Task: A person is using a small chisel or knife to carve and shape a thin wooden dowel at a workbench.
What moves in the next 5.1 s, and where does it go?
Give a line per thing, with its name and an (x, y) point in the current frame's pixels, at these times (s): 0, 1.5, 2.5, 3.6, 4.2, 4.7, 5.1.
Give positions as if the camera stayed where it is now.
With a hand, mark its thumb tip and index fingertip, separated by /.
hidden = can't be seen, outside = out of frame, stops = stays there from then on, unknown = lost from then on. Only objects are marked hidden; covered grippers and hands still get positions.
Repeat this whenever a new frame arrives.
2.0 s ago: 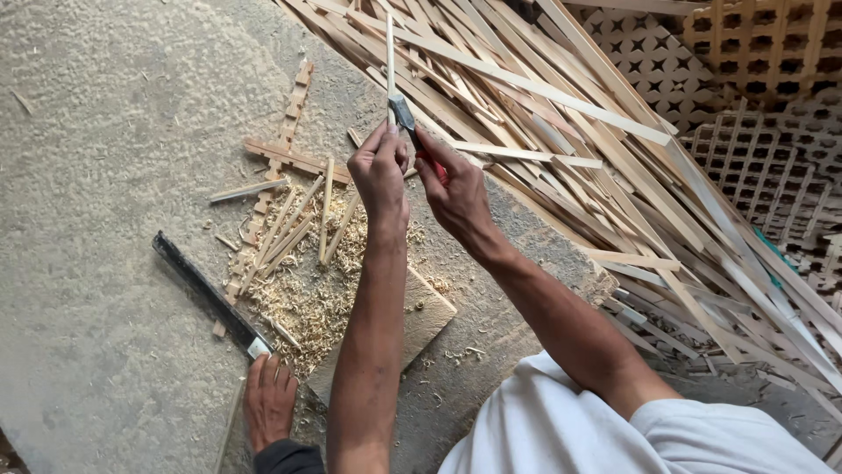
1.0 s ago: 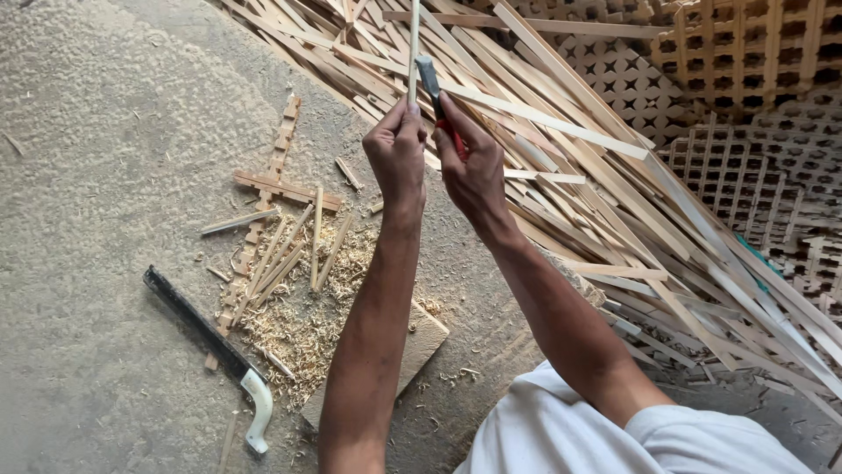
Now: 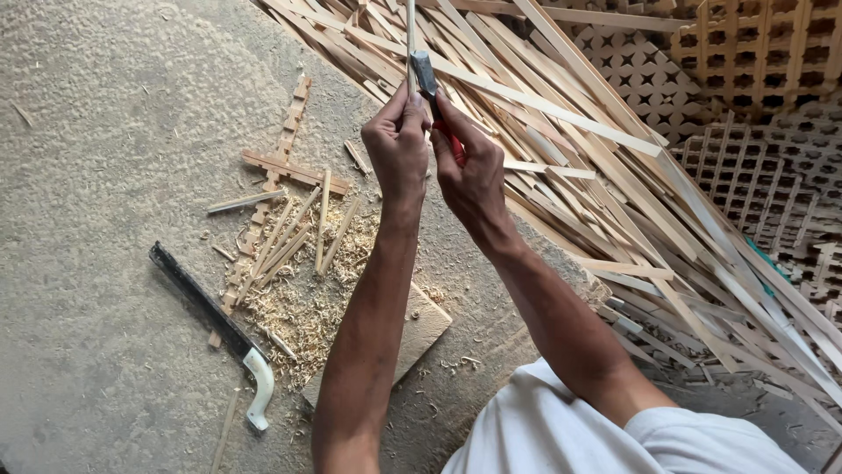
thin wooden dowel: (410, 37) (394, 39) (388, 42) (390, 53) (381, 56) stops
red-handled chisel: (437, 111) (427, 113) (426, 117) (424, 128) (419, 129) (417, 131) (417, 124)
left hand: (418, 98)/(412, 76) (407, 79)/(413, 95) (404, 84)/(411, 102) (399, 95)/(419, 106) (396, 102)/(411, 111) (394, 101)/(408, 122) (400, 96)/(417, 122)
right hand: (437, 138)/(441, 94) (432, 146)/(428, 97) (429, 149)/(424, 104) (431, 157)/(425, 113) (427, 159)/(419, 114) (424, 163)/(416, 116) (428, 156)/(418, 109)

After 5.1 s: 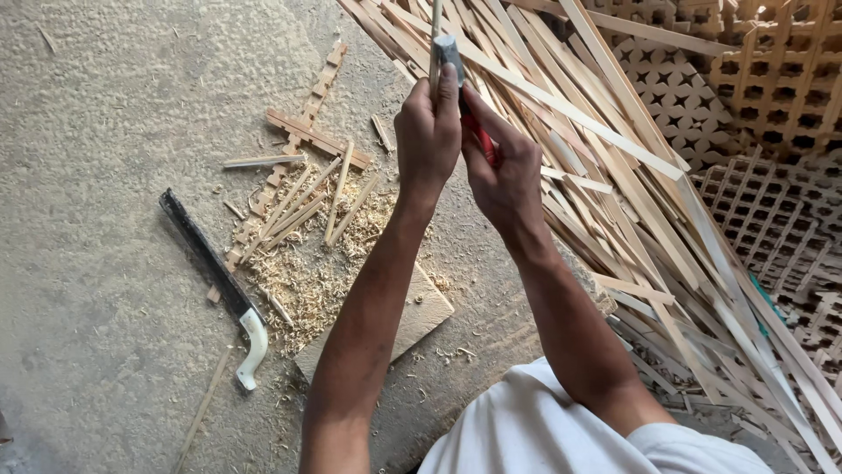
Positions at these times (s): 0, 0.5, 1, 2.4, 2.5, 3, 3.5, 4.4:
thin wooden dowel: (435, 29) (438, 36) (434, 40) (439, 43) (440, 44) (439, 47) (431, 51) (416, 58)
red-handled chisel: (464, 103) (465, 114) (466, 109) (460, 123) (460, 123) (459, 121) (452, 130) (444, 134)
left hand: (453, 71)/(462, 102) (446, 78)/(454, 111) (453, 72)/(465, 113) (431, 89)/(448, 89) (433, 84)/(452, 92) (448, 91)/(442, 106) (434, 96)/(438, 108) (417, 100)/(431, 110)
right hand: (469, 138)/(468, 87) (469, 146)/(469, 101) (467, 131)/(474, 89) (463, 151)/(465, 106) (462, 149)/(464, 105) (460, 143)/(464, 102) (460, 161)/(454, 116) (451, 156)/(447, 119)

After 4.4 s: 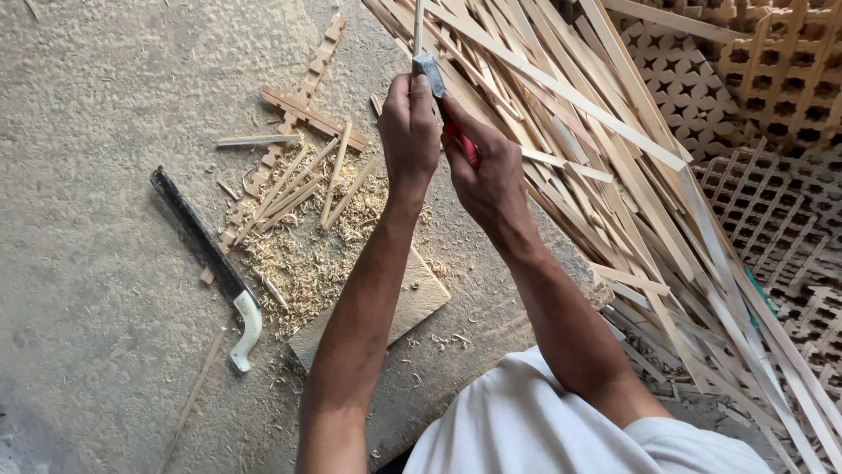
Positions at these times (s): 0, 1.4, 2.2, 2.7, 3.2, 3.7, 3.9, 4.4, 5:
thin wooden dowel: (418, 33) (424, 34) (414, 36) (418, 42) (430, 43) (424, 51) (416, 54) (410, 60) (403, 59)
red-handled chisel: (446, 116) (449, 122) (445, 111) (441, 129) (445, 121) (445, 123) (441, 123) (438, 131) (430, 129)
left hand: (419, 79)/(433, 90) (429, 80)/(440, 88) (411, 92)/(419, 76) (419, 89)/(434, 78) (435, 93)/(432, 77) (427, 94)/(423, 76) (427, 93)/(414, 76) (420, 96)/(403, 79) (418, 93)/(396, 85)
right hand: (453, 139)/(450, 100) (453, 144)/(452, 103) (450, 134)/(450, 94) (447, 154)/(442, 113) (450, 147)/(447, 105) (448, 148)/(450, 109) (449, 146)/(447, 111) (438, 154)/(440, 114) (434, 150)/(430, 115)

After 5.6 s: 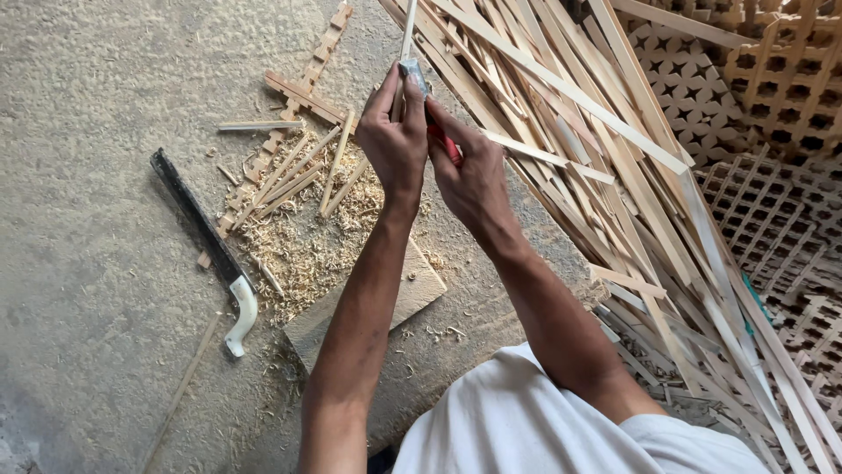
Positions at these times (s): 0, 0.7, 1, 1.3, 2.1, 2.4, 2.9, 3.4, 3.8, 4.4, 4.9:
thin wooden dowel: (405, 47) (402, 45) (381, 45) (395, 43) (375, 66) (322, 178) (338, 251) (339, 255) (339, 254) (336, 259) (330, 262)
red-handled chisel: (432, 118) (442, 99) (438, 114) (424, 128) (415, 126) (454, 164) (392, 283) (375, 298) (370, 294) (363, 303) (355, 302)
left hand: (415, 83)/(397, 68) (397, 97)/(390, 78) (387, 90)/(388, 78) (394, 90)/(409, 81) (385, 99)/(389, 91) (330, 230)/(328, 205) (346, 281)/(341, 270) (355, 287)/(348, 273) stops
right hand: (436, 141)/(432, 105) (441, 121)/(444, 85) (440, 142)/(441, 98) (429, 150)/(423, 114) (418, 142)/(414, 107) (445, 191)/(446, 155) (406, 309)/(387, 276) (387, 313)/(369, 289) (378, 312)/(364, 286) (372, 323)/(356, 297) (361, 320)/(340, 296)

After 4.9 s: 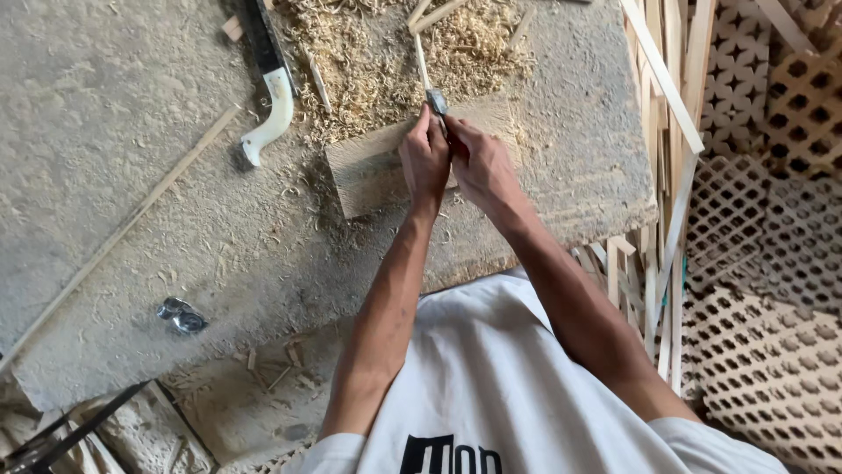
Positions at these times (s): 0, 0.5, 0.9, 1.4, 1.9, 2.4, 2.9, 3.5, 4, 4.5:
red-handled chisel: (451, 132) (452, 126) (486, 140) (461, 139) (463, 134) (461, 129) (465, 125) (456, 119) stops
right hand: (450, 154)/(435, 119) (449, 147)/(438, 114) (498, 173)/(488, 130) (473, 162)/(461, 135) (474, 156)/(464, 131) (468, 152)/(454, 127) (473, 150)/(458, 124) (459, 146)/(444, 118) (465, 139)/(448, 112) (464, 136)/(448, 108)

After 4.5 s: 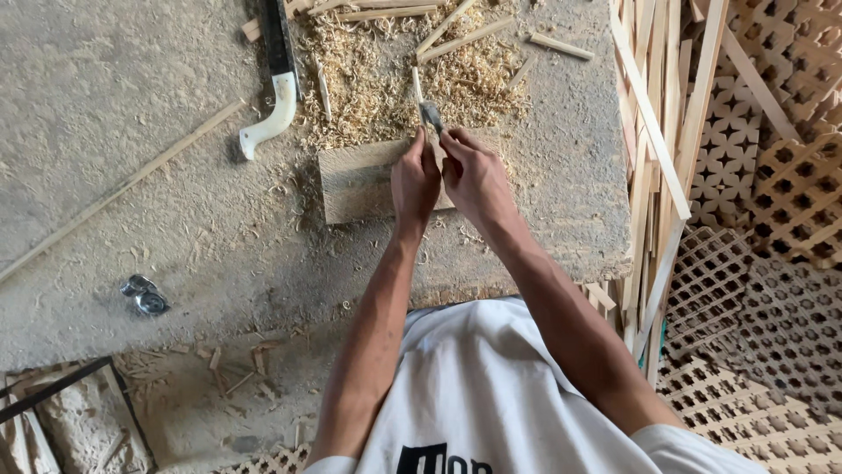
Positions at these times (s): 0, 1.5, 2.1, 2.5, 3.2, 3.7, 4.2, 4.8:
red-handled chisel: (445, 141) (442, 127) (435, 126) (433, 113) (429, 120) (430, 115) (432, 108) (427, 97)
right hand: (449, 163)/(438, 135) (442, 151)/(430, 123) (435, 147)/(421, 123) (433, 131)/(420, 108) (436, 147)/(420, 123) (433, 137)/(417, 117) (434, 133)/(419, 110) (429, 103)/(417, 95)

